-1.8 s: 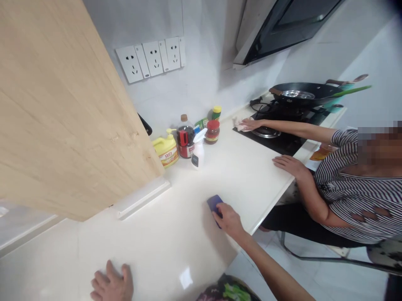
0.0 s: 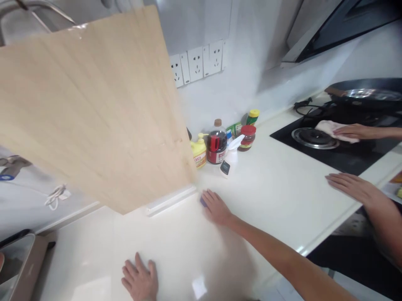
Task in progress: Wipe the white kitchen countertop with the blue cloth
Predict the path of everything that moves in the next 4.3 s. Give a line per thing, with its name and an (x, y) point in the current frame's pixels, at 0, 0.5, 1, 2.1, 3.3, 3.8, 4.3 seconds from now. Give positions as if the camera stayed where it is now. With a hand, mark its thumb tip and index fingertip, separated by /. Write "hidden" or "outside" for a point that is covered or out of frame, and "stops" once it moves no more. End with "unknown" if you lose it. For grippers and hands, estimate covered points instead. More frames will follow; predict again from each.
blue cloth: (205, 201) (203, 271) (246, 257) (214, 224) (152, 284) outside (145, 296)
left hand: (148, 261)/(136, 255) (150, 264)/(139, 257) (108, 286)/(100, 280) (105, 292)/(99, 283) outside/(103, 289) outside/(135, 277) (125, 295)/(130, 281)
right hand: (206, 208)/(201, 195) (206, 284)/(197, 258) (242, 264)/(245, 243) (210, 225)/(215, 211) (156, 300)/(152, 283) (156, 298)/(158, 281) (153, 292)/(157, 274)

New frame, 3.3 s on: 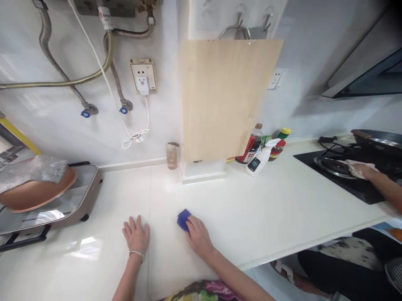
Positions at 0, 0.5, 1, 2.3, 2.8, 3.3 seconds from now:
blue cloth: (185, 221) (195, 224) (185, 221) (164, 193) (169, 180) (166, 193)
left hand: (146, 225)/(140, 218) (174, 225)/(171, 214) (169, 216)/(169, 212) (175, 191)/(173, 182) (179, 177)/(176, 170) (177, 192)/(175, 183)
right hand: (188, 231)/(185, 221) (202, 215)/(198, 213) (197, 215)/(195, 211) (224, 244)/(218, 229) unknown

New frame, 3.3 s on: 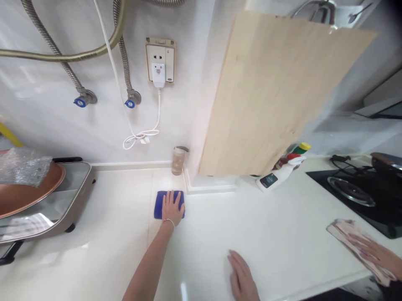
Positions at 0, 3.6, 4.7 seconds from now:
blue cloth: (169, 205) (108, 188) (144, 206)
left hand: (182, 205)/(179, 193) (120, 187)/(119, 178) (158, 204)/(154, 192)

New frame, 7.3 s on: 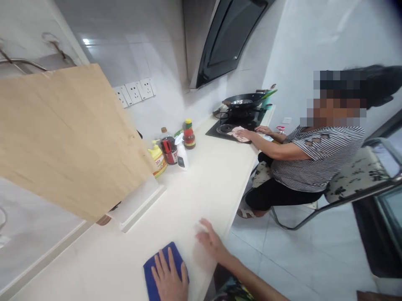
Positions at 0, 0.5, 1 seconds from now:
blue cloth: (165, 273) (172, 250) (188, 215)
left hand: (177, 264)/(167, 249) (186, 247)/(175, 233) (189, 218)/(183, 209)
right hand: (203, 235)/(203, 219) (252, 195)/(253, 195) (213, 206)/(205, 198)

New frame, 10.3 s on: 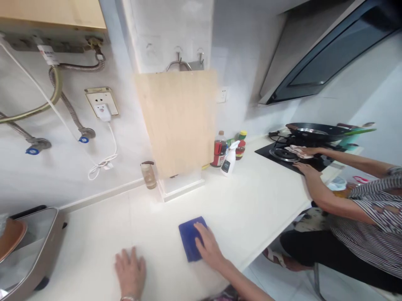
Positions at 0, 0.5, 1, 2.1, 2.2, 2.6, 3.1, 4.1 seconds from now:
blue cloth: (194, 238) (197, 237) (157, 232) (152, 199) (152, 199) (152, 205) (158, 236) (159, 239)
left hand: (140, 258)/(135, 249) (210, 238)/(207, 224) (168, 233)/(168, 222) (161, 199)/(158, 192) (161, 198)/(157, 191) (162, 203)/(157, 196) (165, 244)/(167, 228) (161, 235)/(161, 233)
right hand: (200, 240)/(196, 226) (232, 241)/(228, 229) (232, 243)/(228, 230) (230, 242)/(228, 228) (230, 241)/(228, 228) (231, 241)/(229, 229) stops

